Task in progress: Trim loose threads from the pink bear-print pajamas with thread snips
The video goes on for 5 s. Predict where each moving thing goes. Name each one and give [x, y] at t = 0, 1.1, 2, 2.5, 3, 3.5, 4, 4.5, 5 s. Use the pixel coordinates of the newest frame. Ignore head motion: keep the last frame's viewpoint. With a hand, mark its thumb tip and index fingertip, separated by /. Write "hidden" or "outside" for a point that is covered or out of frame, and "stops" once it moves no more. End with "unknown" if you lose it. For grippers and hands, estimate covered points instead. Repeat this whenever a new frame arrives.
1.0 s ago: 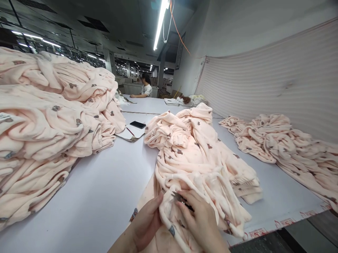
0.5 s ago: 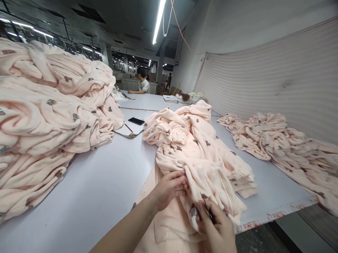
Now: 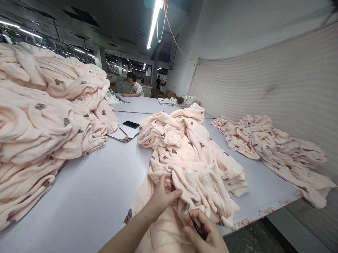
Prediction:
black thread snips: [197, 226] [188, 205] [185, 194] [188, 228] [182, 219] [176, 212] [181, 203] [183, 205] [178, 209]
left hand: [180, 188]/[174, 177] [181, 185]/[179, 174] [171, 219]/[171, 212] [153, 207]/[153, 205] [156, 210]/[152, 197] [161, 206]/[160, 197] [160, 194]/[172, 193] [165, 194]/[172, 187] [167, 190]/[173, 186]
right hand: [187, 218]/[186, 220] [189, 206]/[186, 193] [180, 190]/[179, 200] [178, 236]/[173, 213] unknown

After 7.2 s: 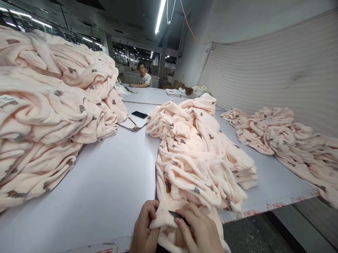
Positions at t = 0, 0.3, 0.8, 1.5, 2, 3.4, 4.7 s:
black thread snips: [179, 217] [188, 209] [185, 203] [219, 218] [209, 211] [200, 194] [220, 198]
pink bear-print pajamas: [196, 159] [196, 157] [197, 156] [196, 155] [199, 154] [196, 148] [189, 150]
left hand: [159, 223]/[156, 221] [169, 214]/[170, 215] [166, 196]/[178, 200] [185, 172]/[191, 171] [184, 185]/[182, 179] [183, 185]/[191, 183] [159, 162]/[162, 157]
right hand: [181, 222]/[176, 215] [191, 214]/[183, 206] [185, 206]/[181, 200] [206, 218]/[202, 209] [201, 209]/[197, 211] [200, 195]/[196, 190] [213, 194]/[208, 196]

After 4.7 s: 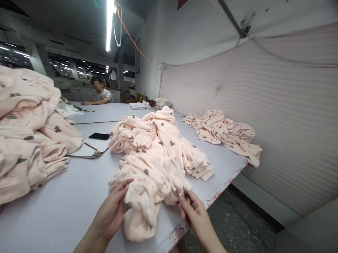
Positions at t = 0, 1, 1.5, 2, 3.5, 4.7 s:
black thread snips: [187, 197] [186, 216] [188, 199] [190, 186] [190, 197] [189, 208]
pink bear-print pajamas: [156, 163] [163, 158] [154, 155] [152, 165] [154, 166] [159, 166]
left hand: [128, 187]/[130, 180] [175, 162]/[178, 158] [155, 205]/[150, 215] [161, 225]/[155, 208] [174, 205]/[177, 209] [180, 195]/[186, 201]
right hand: [182, 196]/[180, 199] [178, 218]/[174, 218] [175, 180]/[170, 172] [184, 184]/[180, 190] [188, 198]/[187, 198] [190, 211]/[184, 203]

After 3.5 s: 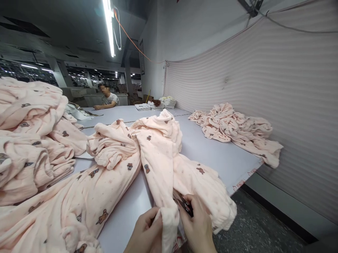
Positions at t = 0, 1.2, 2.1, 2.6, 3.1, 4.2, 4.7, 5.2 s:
black thread snips: [185, 205] [183, 219] [221, 195] [226, 210] [214, 217] [204, 217] [199, 215] [224, 200]
pink bear-print pajamas: [147, 169] [151, 170] [154, 165] [154, 164] [153, 167] [156, 166] [156, 165] [152, 172]
left hand: [165, 214]/[170, 218] [170, 203]/[179, 210] [197, 223]/[197, 205] [191, 216]/[191, 207] [188, 217]/[184, 203] [187, 202]/[195, 206] [180, 200]/[185, 210] [155, 224]/[155, 225]
right hand: [182, 206]/[181, 206] [184, 222]/[178, 211] [215, 192]/[214, 202] [212, 205]/[207, 213] [218, 222]/[208, 212] [202, 219]/[194, 207] [202, 218]/[194, 211] [224, 199]/[219, 199]

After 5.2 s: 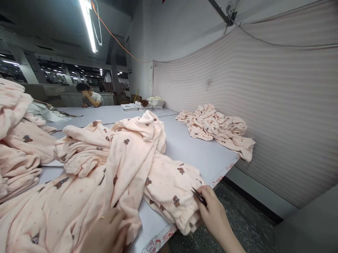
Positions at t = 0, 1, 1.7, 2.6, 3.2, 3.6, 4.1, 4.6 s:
black thread snips: [200, 197] [180, 219] [185, 199] [183, 209] [202, 200] [205, 203] [183, 208] [183, 205]
left hand: [130, 232]/[131, 233] [171, 222]/[173, 215] [166, 202]/[174, 205] [163, 204]/[172, 201] [151, 207]/[149, 210] [172, 208]/[174, 203] [168, 208]/[169, 202] [166, 209]/[169, 201]
right hand: [199, 196]/[195, 197] [186, 220]/[178, 209] [186, 201]/[183, 200] [180, 209]/[174, 205] [200, 200]/[196, 200] [195, 199]/[192, 198] [182, 210]/[176, 199] [179, 205]/[173, 199]

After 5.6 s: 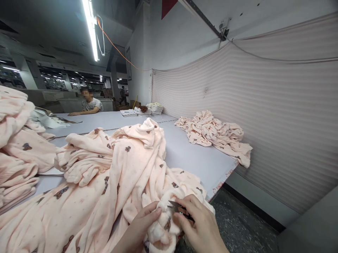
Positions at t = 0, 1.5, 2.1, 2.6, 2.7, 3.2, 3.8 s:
black thread snips: [180, 209] [198, 202] [190, 196] [186, 198] [185, 200] [191, 193] [184, 199]
pink bear-print pajamas: [129, 182] [135, 178] [141, 171] stops
left hand: [165, 208]/[171, 207] [188, 222]/[181, 210] [174, 199]/[172, 194] [174, 198]/[171, 196] [174, 199]/[171, 197] [176, 196]/[178, 202] [171, 191]/[178, 189]
right hand: [179, 213]/[173, 203] [194, 203]/[187, 198] [188, 199]/[183, 194] [185, 200]/[178, 197] [183, 198]/[177, 197] [192, 197]/[187, 195] [184, 199]/[179, 194]

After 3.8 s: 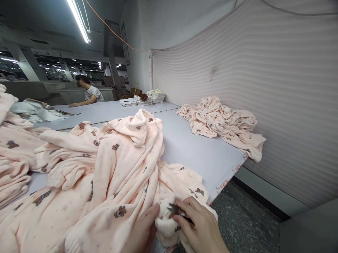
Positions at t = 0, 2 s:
black thread snips: [179, 212] [176, 200]
left hand: [162, 204]/[171, 201] [141, 240]/[138, 234]
right hand: [179, 212]/[173, 204] [170, 197]/[165, 204]

